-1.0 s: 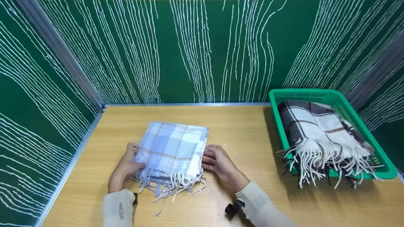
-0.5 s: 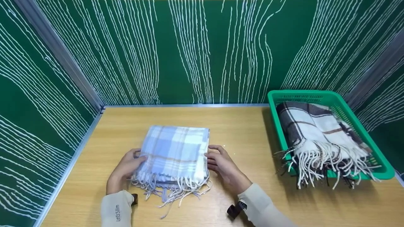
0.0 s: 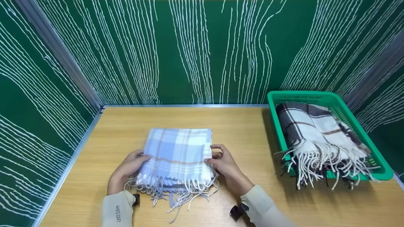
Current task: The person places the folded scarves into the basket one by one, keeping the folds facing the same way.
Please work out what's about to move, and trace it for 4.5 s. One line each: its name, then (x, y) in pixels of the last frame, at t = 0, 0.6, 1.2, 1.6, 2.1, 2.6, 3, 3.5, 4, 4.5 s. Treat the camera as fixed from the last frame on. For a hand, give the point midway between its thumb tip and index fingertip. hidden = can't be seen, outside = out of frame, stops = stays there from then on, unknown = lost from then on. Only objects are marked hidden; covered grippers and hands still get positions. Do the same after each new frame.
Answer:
light blue plaid fringed scarf: (177, 158) (181, 158) (190, 154) (199, 150) (212, 145) (225, 140) (237, 137) (251, 135) (266, 132) (282, 128)
left hand: (159, 153) (164, 152) (171, 148) (178, 144) (190, 140) (201, 135) (211, 132) (224, 129) (237, 127) (250, 123)
right hand: (215, 153) (219, 154) (230, 147) (239, 142) (256, 136) (271, 130) (284, 128) (300, 124) (317, 121) (336, 117)

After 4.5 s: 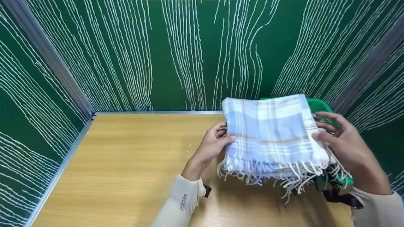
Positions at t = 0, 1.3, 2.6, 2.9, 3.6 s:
light blue plaid fringed scarf: (273, 134) (312, 126) (346, 112) (313, 133) hidden
left hand: (242, 130) (276, 121) (300, 119) (295, 128) unknown
right hand: (323, 123) (367, 114) unknown

